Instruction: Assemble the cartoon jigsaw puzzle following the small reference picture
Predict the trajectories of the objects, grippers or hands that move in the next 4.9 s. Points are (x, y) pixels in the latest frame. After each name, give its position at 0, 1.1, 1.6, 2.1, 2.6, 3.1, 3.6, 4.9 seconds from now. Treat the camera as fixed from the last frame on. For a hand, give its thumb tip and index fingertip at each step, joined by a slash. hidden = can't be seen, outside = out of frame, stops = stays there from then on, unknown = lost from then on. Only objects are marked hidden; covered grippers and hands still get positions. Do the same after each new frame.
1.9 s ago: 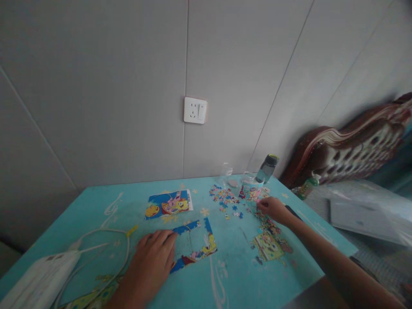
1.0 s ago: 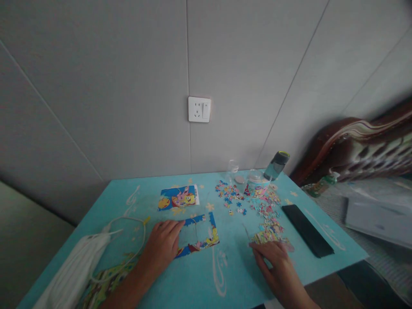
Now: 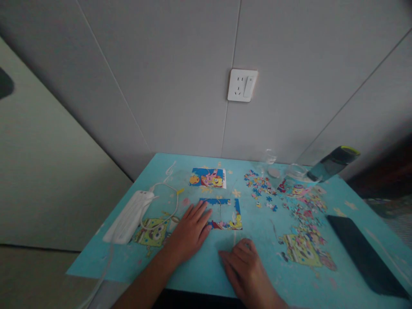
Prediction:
left hand: (209, 227)/(214, 211) (204, 231)/(210, 210) (232, 229)/(230, 203) (225, 224)/(225, 203) stops
right hand: (227, 261)/(218, 257) (256, 235)/(246, 229) (253, 229)/(243, 217) (237, 225)/(234, 205) (237, 226)/(234, 206) (237, 224)/(234, 206) stops

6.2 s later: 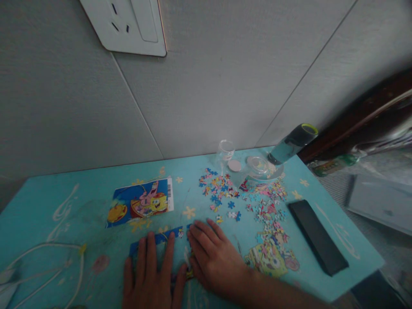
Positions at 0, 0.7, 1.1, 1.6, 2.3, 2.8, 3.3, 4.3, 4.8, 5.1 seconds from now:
blue edge puzzle piece: hidden hidden hidden hidden (209, 170) (202, 179) (188, 225) (187, 224) stops
left hand: (177, 264)/(173, 236) (179, 263)/(172, 237) (179, 264)/(173, 236) (179, 263)/(173, 236) (182, 262)/(172, 235) (186, 263)/(171, 235) stops
right hand: (190, 261)/(186, 235) (194, 254)/(187, 234) (195, 253)/(187, 235) (194, 254)/(186, 236) (209, 172)/(210, 172) (202, 179)/(206, 179) (190, 223)/(192, 225) stops

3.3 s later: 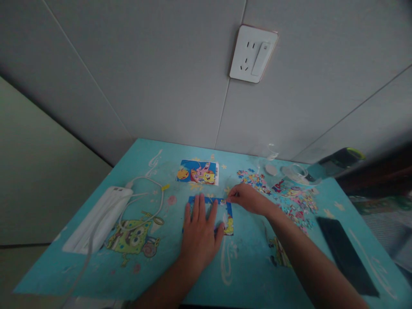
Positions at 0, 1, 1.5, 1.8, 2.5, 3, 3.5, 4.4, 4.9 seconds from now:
right hand: (228, 199)/(229, 202) (227, 199)/(228, 200) (226, 200)/(228, 200) (226, 200)/(228, 201) (225, 201)/(228, 200) (231, 197)/(229, 200) (228, 200)/(228, 201) (229, 208)/(224, 201) (223, 216)/(219, 205)

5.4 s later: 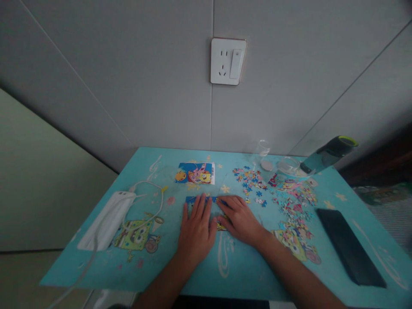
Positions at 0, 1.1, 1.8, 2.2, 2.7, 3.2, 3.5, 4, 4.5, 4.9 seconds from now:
left hand: (213, 219)/(213, 199) (198, 222)/(195, 200) (203, 224)/(198, 201) (190, 218)/(190, 200) (185, 218)/(189, 209) (185, 216)/(189, 206) (186, 213)/(190, 199) (186, 212)/(191, 199) (178, 209)/(186, 197) (179, 210)/(187, 199)
right hand: (219, 219)/(215, 203) (222, 223)/(218, 209) (221, 227)/(217, 224) (228, 226)/(222, 223) (227, 231)/(220, 228) (226, 231)/(221, 226) (228, 222)/(223, 209) (226, 218)/(222, 208) (251, 205)/(248, 198) (249, 205)/(247, 200)

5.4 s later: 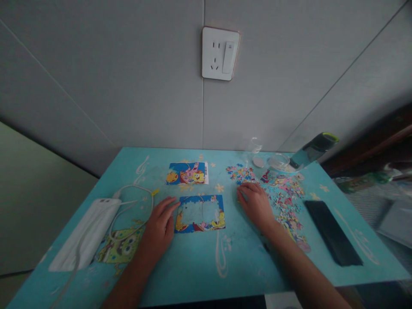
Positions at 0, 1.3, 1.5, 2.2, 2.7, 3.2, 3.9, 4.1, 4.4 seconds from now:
left hand: (170, 215)/(180, 204) (178, 201)/(190, 197) (177, 201)/(189, 196) (179, 209)/(189, 200) (179, 208)/(190, 201) (178, 205)/(190, 199) (175, 196)/(186, 190) stops
right hand: (240, 192)/(236, 189) (238, 193)/(234, 189) (238, 193)/(234, 190) (228, 198)/(226, 194) (247, 187)/(244, 184) (247, 183)/(245, 181) (248, 173)/(247, 171) stops

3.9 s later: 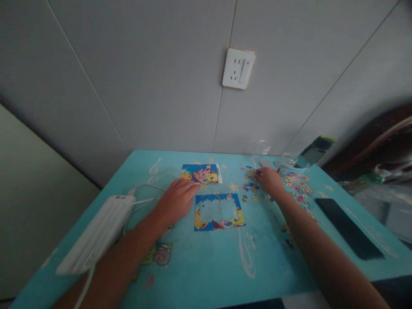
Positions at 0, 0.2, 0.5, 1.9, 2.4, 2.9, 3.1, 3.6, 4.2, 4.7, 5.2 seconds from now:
yellow and blue puzzle piece: (257, 174) (256, 175) (255, 174) (214, 206) (204, 214) (202, 214) (202, 214) (208, 216) (208, 216) (207, 218) (206, 221)
left hand: (192, 193)/(202, 188) (193, 193)/(203, 188) (194, 195)/(206, 188) (201, 214)/(204, 210) (199, 232)/(204, 211) stops
right hand: (258, 175)/(256, 173) (258, 176)/(256, 176) (257, 175)/(257, 177) (216, 203)/(214, 202) (206, 212)/(202, 209) (206, 213)/(201, 213) (206, 213)/(201, 214) (212, 210)/(208, 212) (212, 213)/(208, 216) (211, 214)/(207, 217) (210, 225)/(210, 226)

